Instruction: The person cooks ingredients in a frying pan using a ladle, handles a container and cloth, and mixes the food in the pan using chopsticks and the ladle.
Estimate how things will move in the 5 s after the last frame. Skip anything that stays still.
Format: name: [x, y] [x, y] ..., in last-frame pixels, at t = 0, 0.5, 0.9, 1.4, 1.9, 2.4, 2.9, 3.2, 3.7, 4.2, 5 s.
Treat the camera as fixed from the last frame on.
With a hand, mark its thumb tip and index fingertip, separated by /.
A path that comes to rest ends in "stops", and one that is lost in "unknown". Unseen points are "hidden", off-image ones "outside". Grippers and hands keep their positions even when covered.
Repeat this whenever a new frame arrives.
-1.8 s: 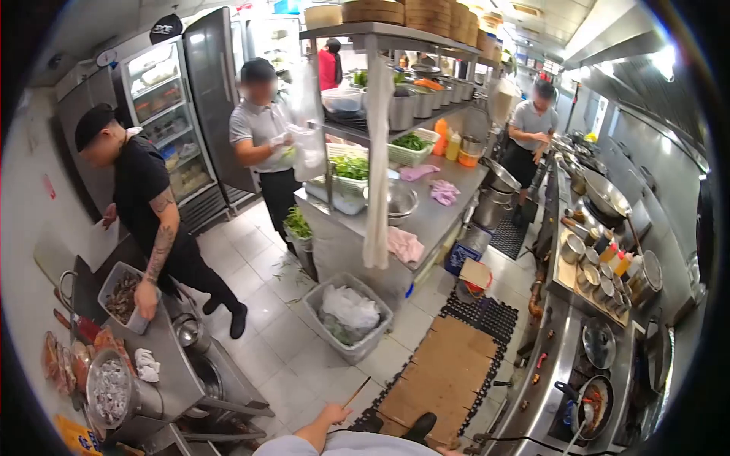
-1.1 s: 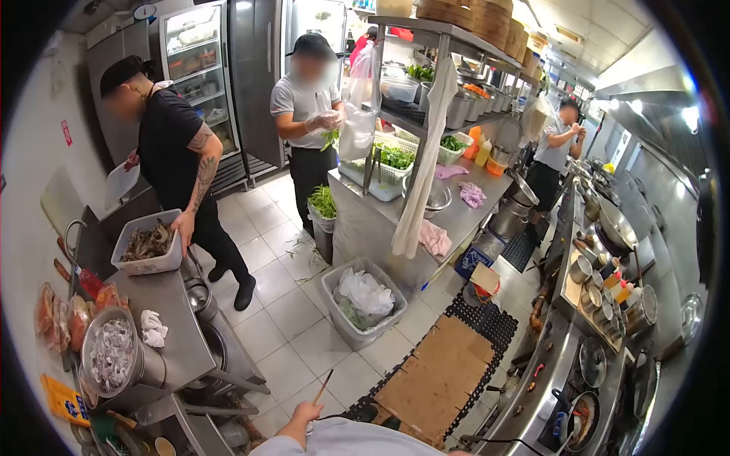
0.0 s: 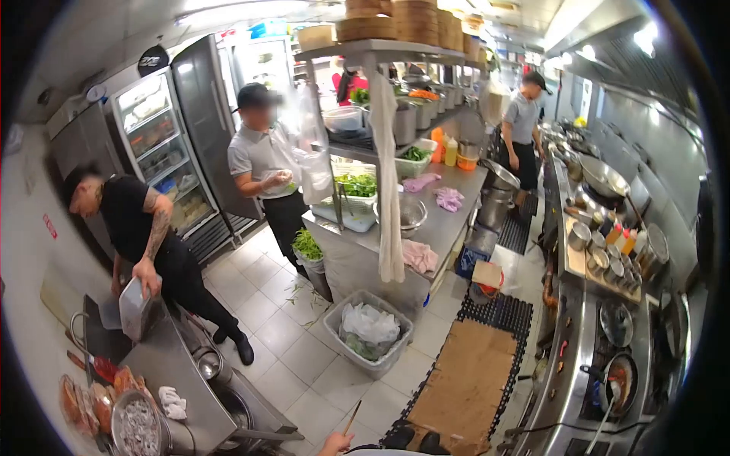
wooden chopsticks: [352, 418] [397, 391] [475, 346] [534, 293] [565, 304] [609, 335] [634, 356] [641, 354] [634, 353] [624, 361] [622, 369]
long steel ladle: [602, 423] [602, 423] [602, 423] [602, 423] [613, 404] [612, 415] [626, 410] [630, 410] [636, 403] [634, 402] [633, 394]
left hand: [355, 433]/[348, 444] [397, 407]/[386, 416] [473, 362]/[463, 375] [527, 311]/[522, 325] [554, 305]/[550, 309] [599, 327]/[599, 327] [628, 342]/[632, 346] [635, 335]/[641, 342] [629, 338]/[633, 342] [618, 347]/[622, 350] [611, 359]/[615, 359]
right hand: [667, 288]/[665, 265] [677, 296]/[678, 280] [677, 288]/[679, 276] [654, 328]/[662, 315] [596, 420]/[611, 415] [598, 435]/[607, 431] [616, 423]/[618, 422] [623, 423]/[623, 425] [628, 416]/[629, 417] [625, 415]/[628, 416] [625, 402]/[627, 403]

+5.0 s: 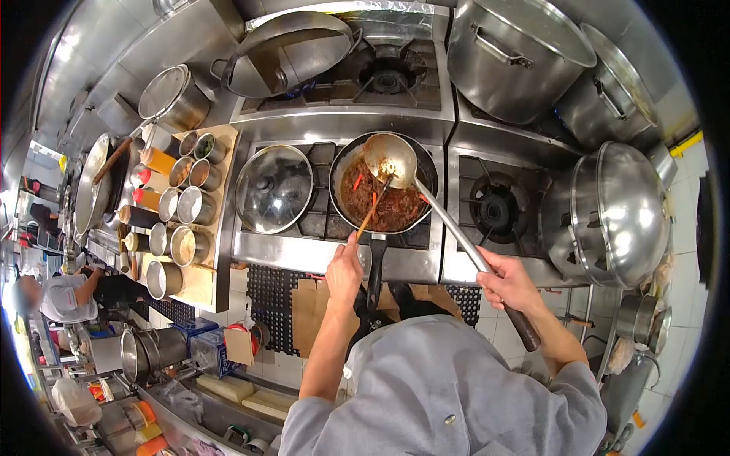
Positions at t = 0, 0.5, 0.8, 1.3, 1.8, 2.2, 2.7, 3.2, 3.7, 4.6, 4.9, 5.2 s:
wooden chopsticks: [372, 211] [372, 216] [370, 210] [367, 208] [367, 207] [366, 207] [367, 215] [348, 211] [364, 215] [366, 194] [389, 193] [376, 187]
long steel ladle: [459, 234] [456, 240] [455, 239] [454, 240] [453, 241] [452, 239] [450, 244] [452, 246] [448, 246] [453, 232] stops
left hand: [355, 250]/[354, 234] [353, 257]/[353, 237] [351, 251]/[351, 231] [349, 249]/[349, 228] [350, 248]/[351, 225] [350, 245]/[350, 224] [346, 252]/[349, 234] [334, 249]/[332, 233] [344, 246]/[344, 231] [343, 224]/[344, 212] [358, 225]/[361, 211] [352, 219]/[354, 206]
right hand: [481, 278]/[472, 248] [473, 281]/[466, 254] [474, 280]/[466, 254] [472, 280]/[463, 255] [469, 282]/[460, 258] [468, 281]/[460, 257] [467, 287]/[460, 259] [471, 293]/[469, 262] [482, 296]/[474, 271] [500, 274]/[487, 255] [503, 262]/[486, 247] [511, 265]/[494, 250]

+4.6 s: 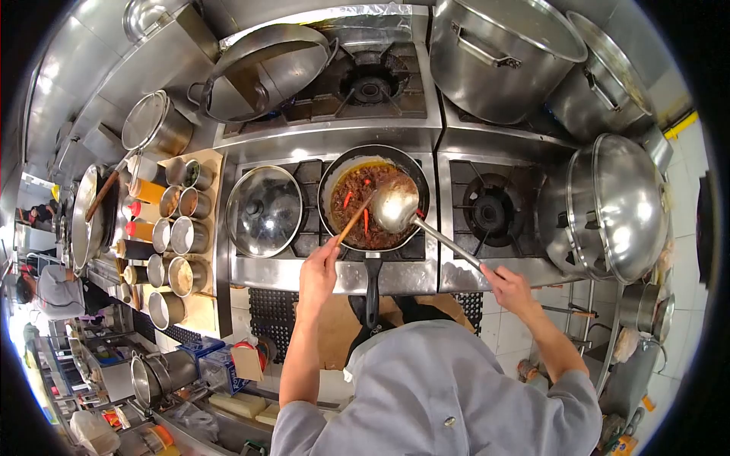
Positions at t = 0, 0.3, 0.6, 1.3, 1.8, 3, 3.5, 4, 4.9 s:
wooden chopsticks: [355, 218] [379, 215] [364, 209] [373, 210] [352, 216] [356, 209] [340, 238] [341, 238] [373, 229]
long steel ladle: [448, 243] [447, 241] [452, 244] [452, 237] [454, 243] [453, 240] [462, 243] [458, 254] [443, 245]
left hand: [334, 250]/[334, 238] [349, 251]/[351, 236] [343, 244]/[344, 231] [351, 251]/[351, 235] [339, 249]/[338, 235] [334, 245]/[335, 229] [335, 258]/[333, 247] [341, 267]/[336, 263] [361, 260]/[359, 260]
right hand: [497, 284]/[484, 267] [500, 273]/[482, 259] [508, 275]/[489, 262] [499, 276]/[485, 260] [501, 279]/[487, 264] [511, 268]/[491, 258] [507, 283]/[496, 267] [476, 286]/[473, 260] [465, 291]/[463, 265]

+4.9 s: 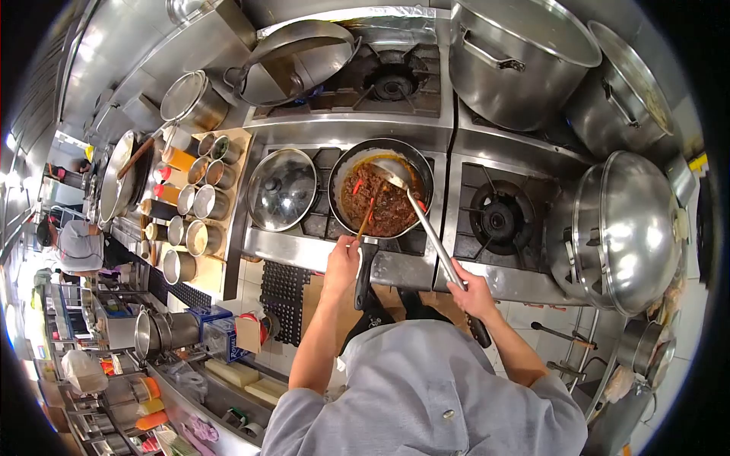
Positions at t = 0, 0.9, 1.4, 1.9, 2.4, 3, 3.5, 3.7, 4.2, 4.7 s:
wooden chopsticks: [368, 213] [361, 214] [363, 219] [343, 231] [236, 273] [206, 268] stops
long steel ladle: [435, 239] [429, 250] [438, 244] [434, 218] [417, 227] [410, 218] [412, 240] [442, 245] [443, 237] [413, 225]
left hand: [354, 242]/[354, 242] [355, 238]/[350, 237] [356, 240]/[351, 237] [333, 256]/[330, 252] [244, 303]/[242, 300] [219, 282]/[218, 282] [309, 273]/[311, 269] [371, 274]/[369, 273] [377, 273]/[370, 273] [378, 267]/[369, 267]
right hand: [449, 288]/[452, 262] [455, 304]/[455, 276] [462, 296]/[462, 267] [449, 254]/[450, 227] [453, 269]/[441, 239] [427, 258]/[430, 228] [448, 278]/[435, 249] [485, 289]/[473, 257] [471, 267]/[463, 240] [435, 258]/[433, 231]

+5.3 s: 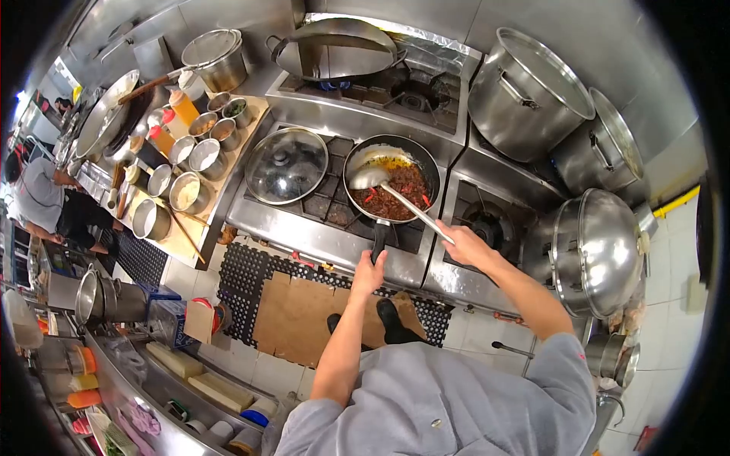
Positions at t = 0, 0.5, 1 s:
long steel ladle: [417, 212] [461, 232] [443, 212]
right hand: [447, 242]/[438, 219] [493, 260]/[482, 235] [455, 247]/[458, 225]

